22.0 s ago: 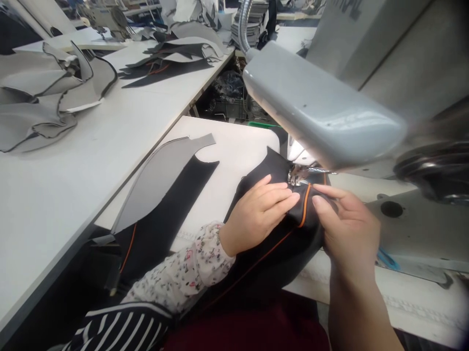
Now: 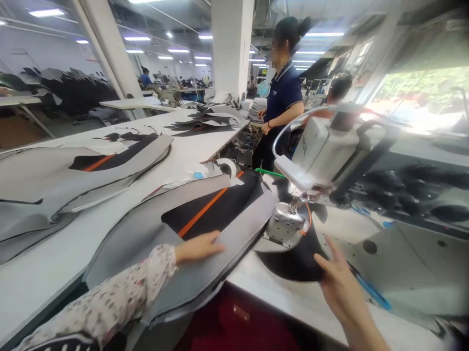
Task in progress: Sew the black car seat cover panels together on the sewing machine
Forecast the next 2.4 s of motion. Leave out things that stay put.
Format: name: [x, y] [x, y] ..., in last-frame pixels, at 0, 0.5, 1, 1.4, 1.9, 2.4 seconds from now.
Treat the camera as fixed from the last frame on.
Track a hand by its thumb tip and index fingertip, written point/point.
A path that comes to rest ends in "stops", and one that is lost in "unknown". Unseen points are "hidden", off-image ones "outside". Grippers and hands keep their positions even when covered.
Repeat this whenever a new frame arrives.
grey and black seat cover with orange stripe: [194, 229] [197, 211] [230, 224] [243, 219] [248, 211] [243, 211]
left hand: [226, 243]/[223, 242] [249, 300]/[235, 293] [259, 256]/[267, 254] [297, 229]/[302, 223] [290, 224]/[296, 219] [294, 225]/[297, 218]
right hand: [323, 246]/[328, 232] [306, 246]/[312, 233] [266, 271]/[254, 249] [308, 266]/[303, 263] [308, 259]/[302, 249] [309, 252]/[306, 247]

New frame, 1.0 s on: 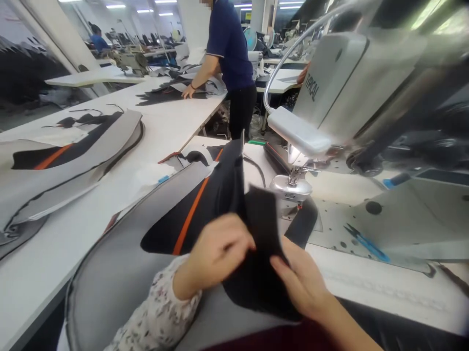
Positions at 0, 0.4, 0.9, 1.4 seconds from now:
grey and black seat cover with orange stripe: [194, 234] [232, 206] [237, 194] [231, 195]
left hand: [256, 245]/[266, 240] [300, 204]/[306, 198] [292, 200]/[298, 194] [297, 201]/[299, 192]
right hand: [267, 259]/[250, 237] [312, 242]/[306, 237] [312, 234]/[303, 222] [313, 227]/[307, 219]

